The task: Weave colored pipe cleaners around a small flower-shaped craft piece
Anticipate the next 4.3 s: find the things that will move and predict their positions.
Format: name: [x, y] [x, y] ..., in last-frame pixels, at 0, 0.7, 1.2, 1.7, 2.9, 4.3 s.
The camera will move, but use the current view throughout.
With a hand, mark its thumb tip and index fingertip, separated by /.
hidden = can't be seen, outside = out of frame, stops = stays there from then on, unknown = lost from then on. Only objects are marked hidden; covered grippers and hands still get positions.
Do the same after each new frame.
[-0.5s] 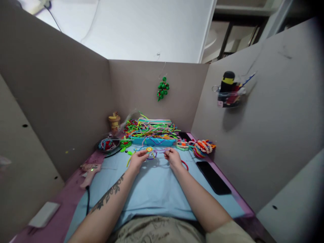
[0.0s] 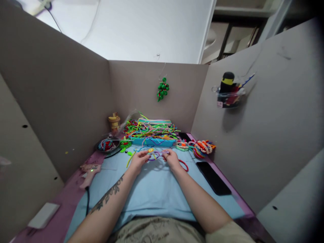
flower-shaped pipe cleaner craft with yellow center: [151, 151] [148, 150] [150, 150] [152, 152] [155, 153] [145, 148]
light purple pipe cleaner: [161, 153] [160, 153] [161, 154] [161, 156] [165, 155] [150, 156]
left hand: [151, 156]/[149, 152] [149, 154]/[146, 151] [150, 155]/[149, 152] [152, 157]/[151, 154] [152, 158]/[154, 157] [146, 153]/[144, 151]
right hand: [162, 152]/[162, 152] [158, 154]/[157, 155] [158, 156]/[156, 158] [154, 159]/[153, 159] [154, 162]/[154, 158] [153, 165]/[150, 158]

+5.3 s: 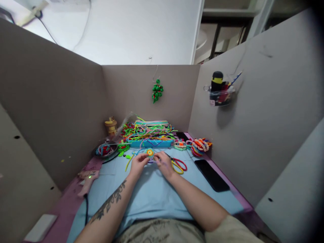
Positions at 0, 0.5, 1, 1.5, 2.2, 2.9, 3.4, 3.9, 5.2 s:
light purple pipe cleaner: [155, 156] [157, 153] [158, 153] [155, 149] [153, 155] [160, 150] [156, 145] [154, 146] [156, 142]
right hand: [155, 157]/[153, 157] [155, 157]/[154, 158] [157, 157]/[154, 155] [156, 156]/[155, 155] [153, 161]/[152, 157] [167, 146]/[168, 146] [155, 154]/[156, 159] [155, 154]/[158, 159] [158, 152]/[159, 155]

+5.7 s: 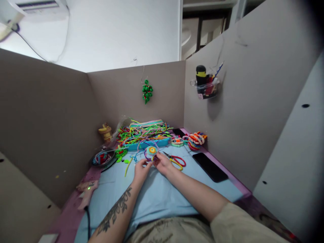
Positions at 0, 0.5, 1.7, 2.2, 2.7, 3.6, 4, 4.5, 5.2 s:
flower-shaped pipe cleaner craft with yellow center: [152, 151] [150, 152] [147, 155] [144, 153] [145, 154] stops
light purple pipe cleaner: [153, 144] [149, 144] [151, 145] [155, 146] [157, 151] [156, 154] [156, 155] stops
left hand: [152, 162]/[151, 162] [149, 160]/[148, 161] [149, 160]/[147, 156] [145, 158]/[143, 154] stops
right hand: [156, 152]/[157, 153] [153, 154]/[153, 155] [150, 158]/[150, 160] [159, 155]/[157, 147] [163, 149]/[160, 148] [159, 152]/[160, 151] [158, 153]/[158, 153] [157, 155]/[155, 154] [156, 157]/[157, 154]

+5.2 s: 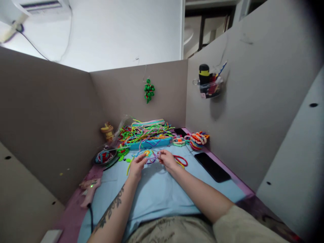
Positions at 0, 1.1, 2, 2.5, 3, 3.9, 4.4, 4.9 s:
light purple pipe cleaner: [156, 156] [149, 160] [150, 168] [154, 166] [155, 165] [153, 162] stops
right hand: [158, 156]/[159, 154] [146, 167]/[147, 171] [152, 159]/[150, 159] [153, 156]/[153, 157] [152, 157]/[151, 157] [153, 158]/[153, 157] [154, 159]/[153, 161] [153, 158]/[154, 161]

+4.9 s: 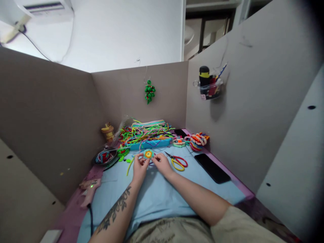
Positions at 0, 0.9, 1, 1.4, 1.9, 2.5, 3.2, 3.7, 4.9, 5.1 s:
flower-shaped pipe cleaner craft with yellow center: [148, 155] [149, 155] [150, 154] [146, 154] [138, 154] [144, 153] [148, 155] stops
light purple pipe cleaner: [153, 162] [153, 163] [153, 162] [150, 162] [153, 154] [154, 156] [157, 147] stops
left hand: [150, 159]/[144, 155] [151, 159]/[146, 156] [150, 158]/[145, 155] [147, 157]/[142, 153] [140, 155]/[133, 155] [146, 156]/[141, 154] [150, 159]/[144, 153] [152, 160]/[147, 154] stops
right hand: [153, 158]/[154, 161] [153, 158]/[154, 162] [153, 157]/[155, 162] [150, 163]/[153, 161] [159, 154]/[159, 156] [151, 160]/[151, 156] [152, 159]/[153, 161] [156, 154]/[158, 156] [154, 158]/[153, 155] [153, 159]/[152, 158]

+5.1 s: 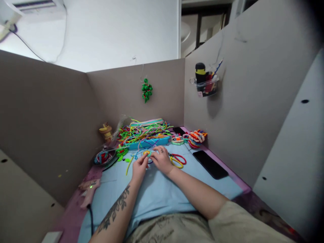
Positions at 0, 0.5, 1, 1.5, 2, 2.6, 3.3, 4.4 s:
light purple pipe cleaner: [153, 146] [153, 148] [153, 150] [152, 149] [156, 152] [154, 153] [155, 154] [150, 158]
right hand: [151, 158]/[150, 157] [152, 157]/[154, 158] [154, 155]/[154, 156] [157, 155]/[155, 148] [160, 152]/[158, 150] [157, 153]/[157, 152] [158, 152]/[160, 154] [146, 166]/[145, 160]

